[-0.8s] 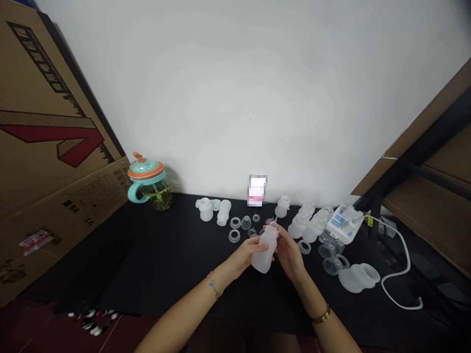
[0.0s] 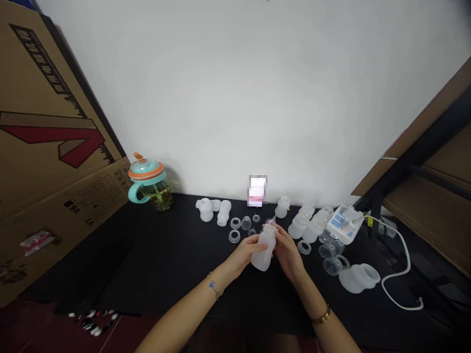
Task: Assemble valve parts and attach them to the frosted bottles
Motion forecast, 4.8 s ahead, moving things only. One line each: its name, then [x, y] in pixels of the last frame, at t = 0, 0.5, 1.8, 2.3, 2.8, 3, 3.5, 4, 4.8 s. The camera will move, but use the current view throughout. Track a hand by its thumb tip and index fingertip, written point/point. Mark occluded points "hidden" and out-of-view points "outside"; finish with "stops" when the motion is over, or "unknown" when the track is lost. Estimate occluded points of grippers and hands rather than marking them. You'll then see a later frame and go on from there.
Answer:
right hand: [275, 230]/[269, 223] [280, 227]/[271, 223] [276, 231]/[274, 227] [277, 232]/[275, 227] stops

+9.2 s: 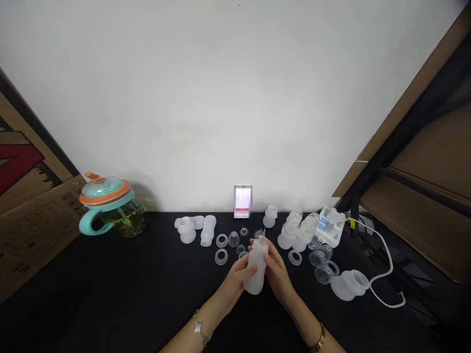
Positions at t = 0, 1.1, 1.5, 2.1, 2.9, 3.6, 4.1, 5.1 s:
left hand: [260, 264]/[264, 255] [259, 265]/[264, 256] [250, 259]/[268, 265] [252, 260]/[264, 263] [258, 264]/[264, 258] stops
right hand: [263, 253]/[259, 237] [266, 248]/[262, 241] [267, 247]/[250, 248] [267, 248]/[251, 247] [267, 247]/[254, 247] stops

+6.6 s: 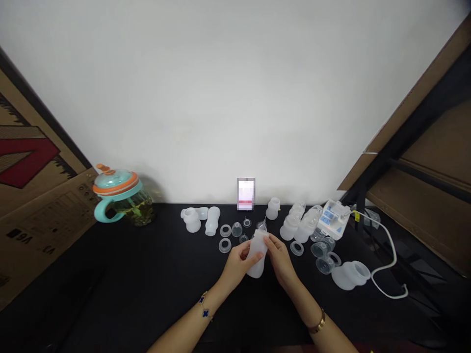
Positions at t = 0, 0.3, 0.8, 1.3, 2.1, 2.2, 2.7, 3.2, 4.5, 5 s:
frosted bottle: [257, 255] [256, 254] [253, 257] [257, 267] [264, 272] [264, 271] [264, 268] [264, 266] [249, 252] [236, 242]
clear valve with thin spout: [263, 227] [261, 225] [261, 226] [270, 236] [275, 240] [275, 240] [274, 238] [275, 238] [257, 222] [239, 214]
left hand: [263, 252]/[264, 241] [259, 248]/[264, 244] [250, 244]/[265, 251] [256, 253]/[271, 262] [267, 266]/[275, 267] [268, 267]/[275, 267] [269, 266]/[273, 266] [270, 266]/[272, 260] [247, 240]/[259, 242] [230, 230]/[247, 231]
right hand: [263, 236]/[257, 234] [264, 236]/[258, 233] [268, 237]/[258, 236] [271, 241]/[255, 240] [268, 251]/[258, 254] [267, 251]/[258, 253] [266, 249]/[260, 251] [264, 249]/[260, 249] [272, 233]/[256, 235] [269, 235]/[263, 237]

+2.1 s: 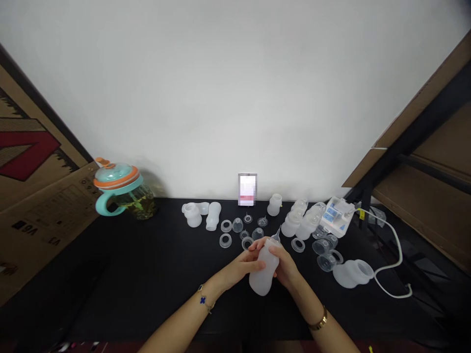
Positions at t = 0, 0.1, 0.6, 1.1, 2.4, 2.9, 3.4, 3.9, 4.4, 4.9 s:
frosted bottle: [264, 269] [264, 268] [264, 264] [264, 262] [249, 248] [236, 238] [235, 237] [237, 237] [239, 238] [241, 238]
clear valve with thin spout: [276, 237] [276, 236] [275, 235] [276, 235] [258, 219] [240, 210] [240, 209] [241, 209] [245, 211] [245, 211]
clear round cap: [258, 233] [258, 233] [258, 233] [258, 233] [258, 233] [258, 233] [258, 233] [259, 236] [261, 234] [268, 230]
left hand: [267, 263]/[275, 264] [269, 263]/[276, 263] [270, 263]/[274, 262] [270, 263]/[273, 256] [248, 237]/[260, 238] [230, 226]/[247, 227] [230, 225]/[246, 226] [231, 226]/[247, 226] [235, 229]/[246, 230] [240, 231]/[246, 231]
right hand: [268, 248]/[259, 250] [268, 248]/[259, 249] [266, 246]/[261, 248] [265, 246]/[260, 245] [273, 230]/[257, 231] [270, 231]/[264, 233] [265, 234]/[264, 227] [262, 241]/[256, 229] [260, 240]/[262, 225] [274, 225]/[266, 226]

